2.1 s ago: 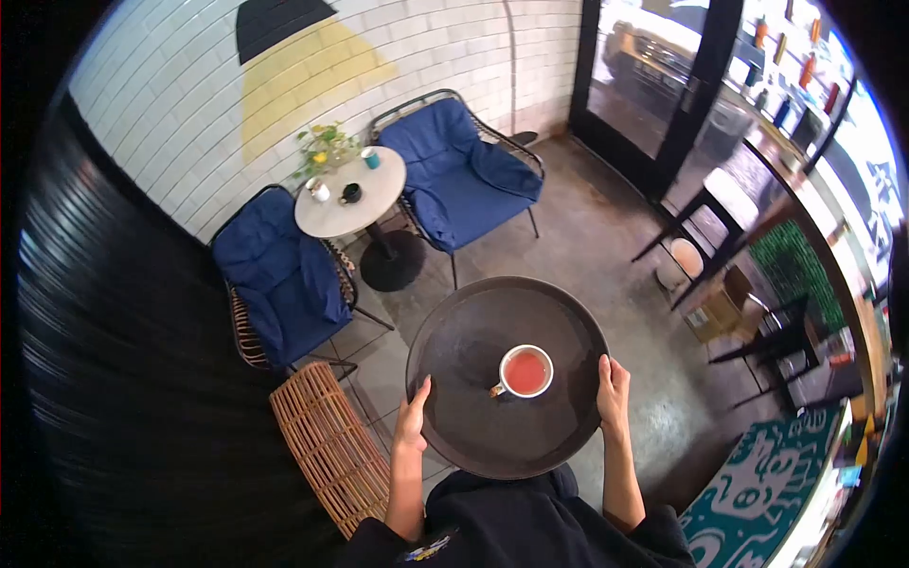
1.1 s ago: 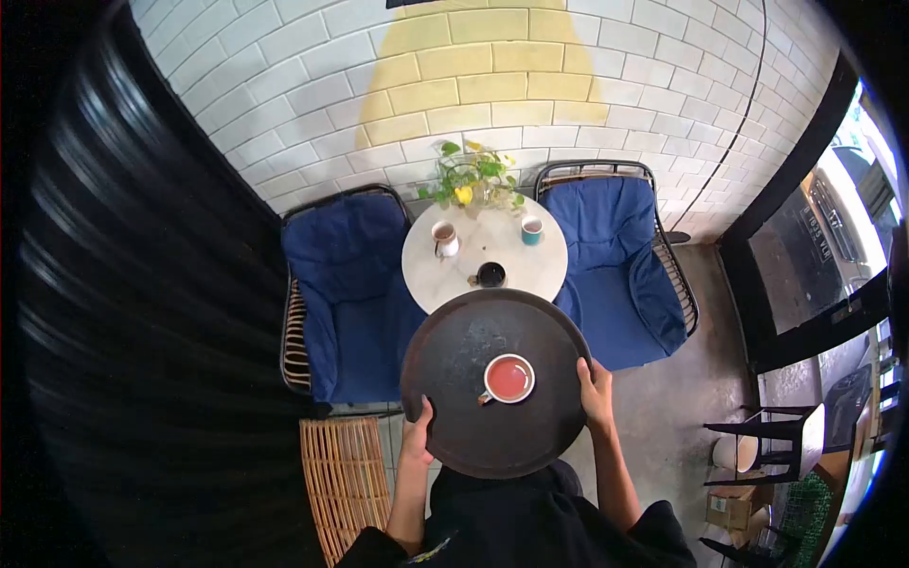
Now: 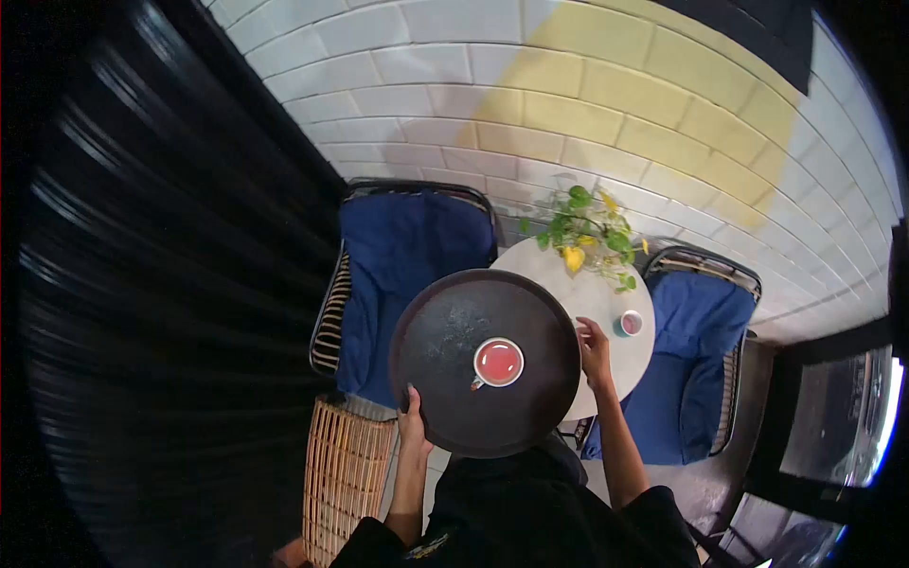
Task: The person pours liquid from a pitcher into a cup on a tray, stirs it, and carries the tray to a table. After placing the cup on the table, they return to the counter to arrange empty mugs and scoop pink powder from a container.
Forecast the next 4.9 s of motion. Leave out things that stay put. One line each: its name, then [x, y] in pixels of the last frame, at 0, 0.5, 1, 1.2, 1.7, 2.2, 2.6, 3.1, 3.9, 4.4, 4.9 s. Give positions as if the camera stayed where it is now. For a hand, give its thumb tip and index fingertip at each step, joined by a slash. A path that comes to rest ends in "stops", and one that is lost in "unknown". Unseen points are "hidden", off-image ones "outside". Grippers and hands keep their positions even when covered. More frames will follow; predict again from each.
round dark brown serving tray: [486, 364] [471, 366] [476, 365] [485, 365] [488, 365] [490, 371] [468, 386] [459, 404] [468, 395] [475, 388] [483, 384]
white mug of pink drink: [498, 362] [478, 359] [484, 358] [494, 357] [498, 359] [496, 356] [508, 311] [526, 299] stops
white mug with gold handle: [534, 298] [535, 296] [576, 296] [589, 298] [586, 294] [585, 294] [585, 294] [585, 294] [585, 294] [587, 294] [588, 325]
left hand: [411, 385]/[419, 379] [409, 401]/[417, 398] [416, 397]/[424, 396] [425, 394]/[429, 395] [429, 397]/[433, 396] [434, 402]/[439, 401] [420, 422]/[430, 425] [415, 444]/[424, 443] [419, 431]/[428, 430] [423, 422]/[430, 420] [423, 408]/[429, 406]
right hand: [571, 331]/[576, 314] [522, 306]/[531, 273] [564, 306]/[579, 283] [574, 306]/[594, 284] [568, 297]/[586, 263] [510, 378]/[478, 341] [515, 329]/[501, 289] [524, 316]/[520, 279] [537, 313]/[542, 276] [576, 309]/[583, 276] [590, 338]/[592, 302]

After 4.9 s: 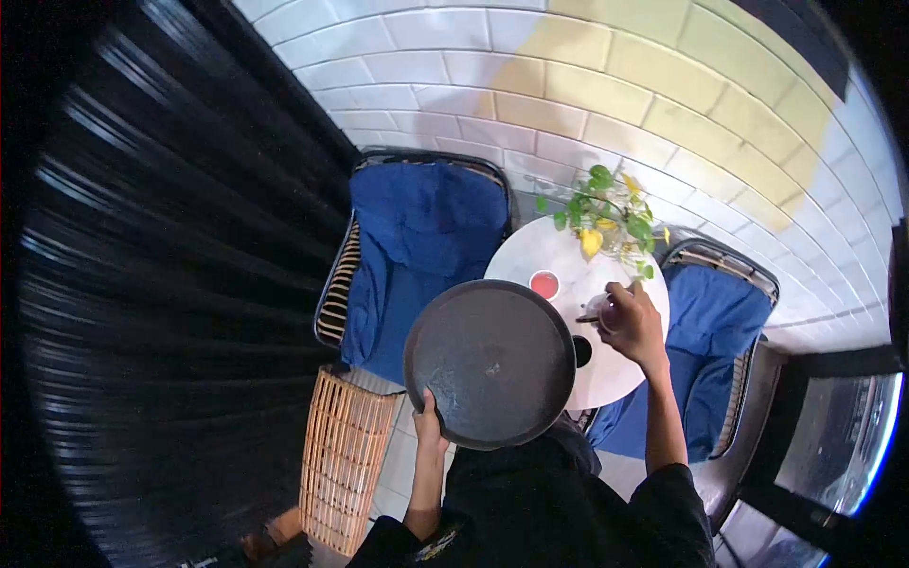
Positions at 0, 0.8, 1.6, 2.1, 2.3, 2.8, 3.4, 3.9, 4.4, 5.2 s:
round dark brown serving tray: [490, 365] [583, 492] outside outside outside outside outside outside outside outside
white mug with gold handle: [605, 311] [594, 524] outside outside outside outside outside outside outside hidden
left hand: [426, 386]/[433, 384] [548, 443]/[536, 437] outside outside outside outside outside outside outside outside
right hand: [605, 325]/[611, 286] [584, 531]/[611, 500] outside outside outside outside outside outside outside outside

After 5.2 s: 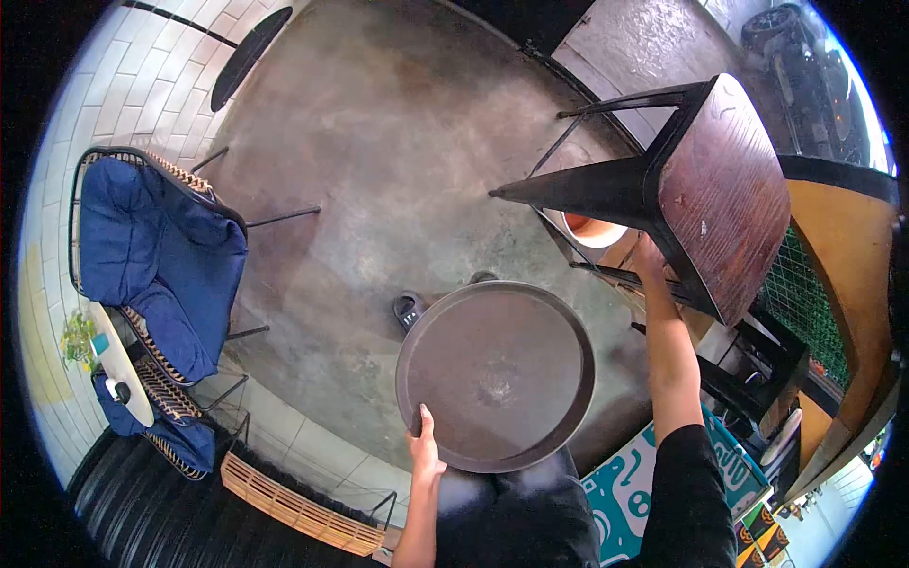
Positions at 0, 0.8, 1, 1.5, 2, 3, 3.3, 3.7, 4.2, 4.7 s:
round dark brown serving tray: [494, 376] [471, 374] [464, 387] [431, 488] [423, 553] outside outside outside outside outside
white mug with gold handle: hidden [613, 272] [592, 315] [408, 564] outside outside outside outside outside outside
left hand: [423, 402]/[424, 404] [404, 413]/[416, 404] [396, 427]/[413, 413] [396, 534]/[405, 507] outside/[446, 553] outside outside outside outside outside
right hand: [639, 229]/[648, 218] [631, 276]/[623, 284] [606, 344]/[606, 357] outside/[447, 559] outside outside outside outside outside outside

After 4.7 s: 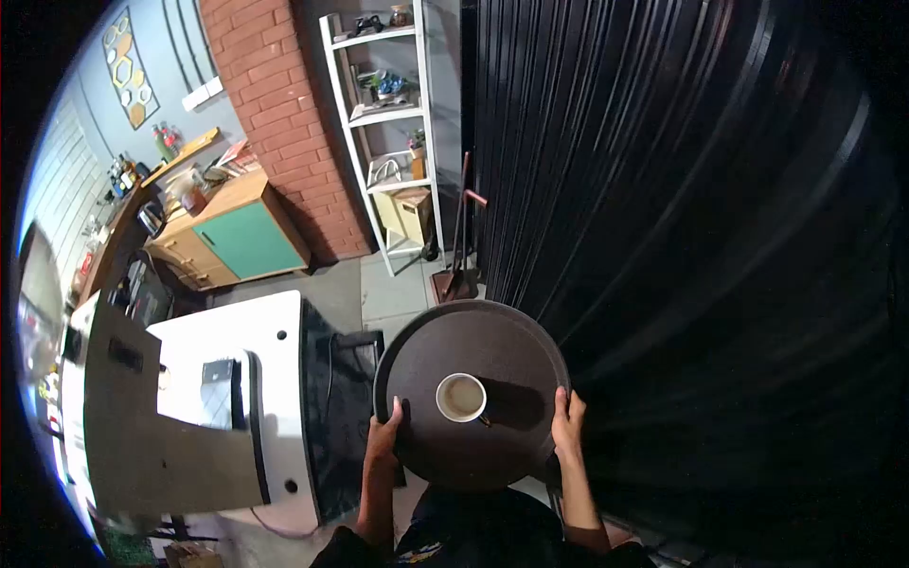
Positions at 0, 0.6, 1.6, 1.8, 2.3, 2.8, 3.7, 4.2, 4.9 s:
round dark brown serving tray: [473, 395] [426, 246] [269, 196] [240, 195] [216, 201] [218, 197] [220, 191] [217, 191] hidden
white mug with gold handle: [462, 398] [426, 265] [280, 216] [250, 213] [223, 213] [227, 205] [230, 196] [199, 217] [138, 322]
left hand: [396, 392]/[404, 403] [373, 275]/[380, 285] [256, 241]/[263, 248] [226, 234]/[233, 242] [203, 231]/[210, 239] [206, 221]/[211, 229] [210, 218]/[216, 230] [189, 243]/[196, 249] [140, 310]/[132, 330]
right hand: [561, 385]/[557, 389] [503, 246]/[502, 254] [306, 176]/[307, 185] [277, 177]/[280, 185] [247, 185]/[251, 191] [249, 186]/[254, 187] [232, 198]/[231, 200] [202, 220]/[204, 222] [145, 313]/[150, 310]

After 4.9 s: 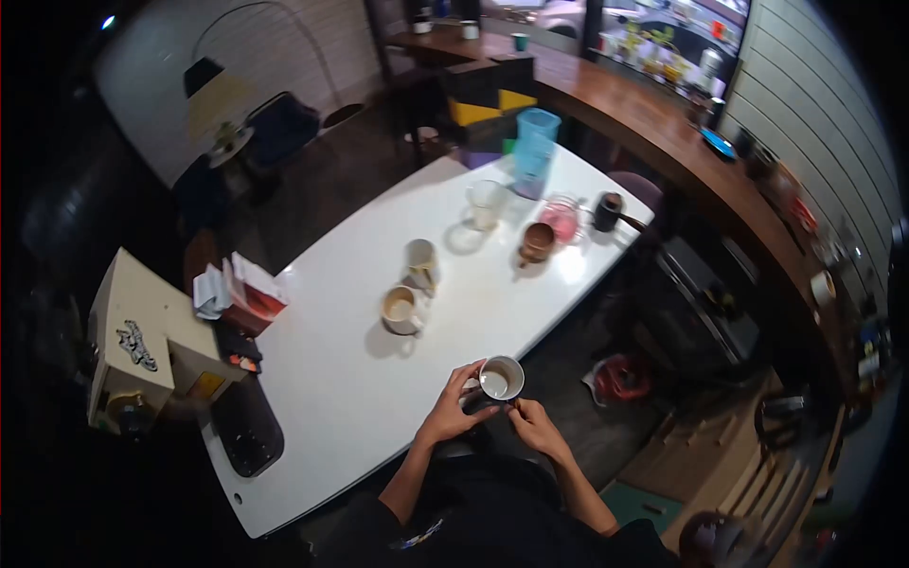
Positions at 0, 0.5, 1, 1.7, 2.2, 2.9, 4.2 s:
white mug with gold handle: [498, 379] [427, 345] [446, 310] [436, 303] [434, 303] [417, 298] [411, 291]
cream mug with white handle: [402, 308] [402, 308] [402, 308] [402, 308] [396, 310] [382, 311] [381, 319]
left hand: [498, 406]/[484, 359] [437, 370]/[412, 341] [453, 342]/[432, 326] [417, 341]/[413, 345] [420, 328]/[421, 333] [396, 332]/[401, 335] [399, 340]/[402, 348]
right hand: [507, 403]/[513, 415] [443, 366]/[456, 381] [463, 327]/[478, 343] [457, 321]/[466, 327] [452, 320]/[462, 327] [432, 315]/[444, 327] [435, 275]/[438, 279]

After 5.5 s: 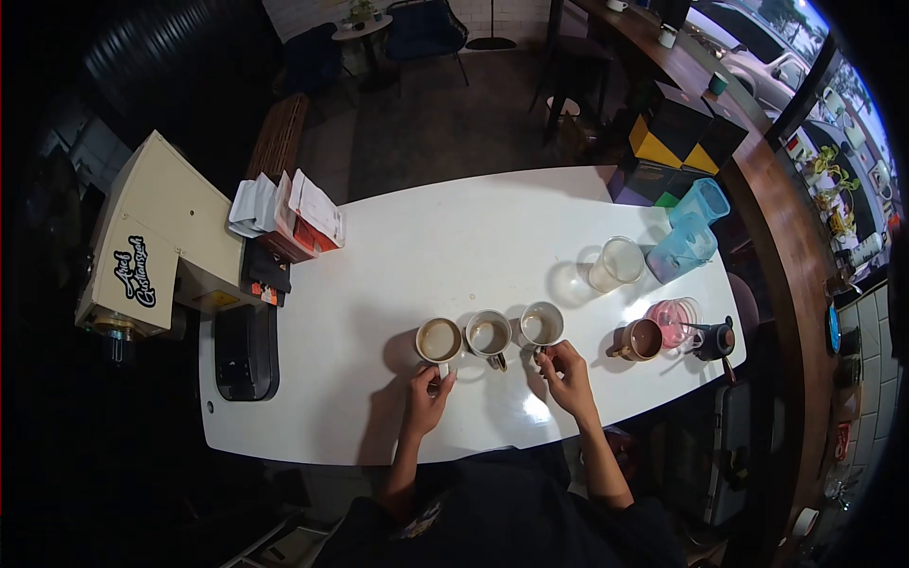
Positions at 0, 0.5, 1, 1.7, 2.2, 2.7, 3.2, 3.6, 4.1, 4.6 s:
white mug with gold handle: [541, 325] [540, 326] [540, 326] [536, 326] [547, 327] [568, 325] [585, 331] [595, 328] stops
blue plastic container of pink powder: [680, 250] [680, 250] [680, 250] [680, 250] [680, 250] [680, 250] [680, 250] [681, 247] [668, 255] [668, 274]
left hand: [454, 372]/[449, 377] [448, 370]/[443, 373] [433, 366]/[432, 373] [533, 397]/[527, 359] [556, 362]/[553, 358] [573, 357]/[569, 353] [574, 364]/[571, 362] [566, 370]/[557, 370] [590, 346]/[581, 351] [670, 320]/[672, 264]
right hand: [540, 351]/[544, 357] [538, 356]/[545, 357] [535, 356]/[544, 357] [601, 373]/[600, 379] [688, 362]/[680, 367] [709, 331]/[712, 329] [718, 291]/[728, 278] [687, 266]/[721, 230] [682, 273]/[706, 230] [693, 306]/[699, 245]

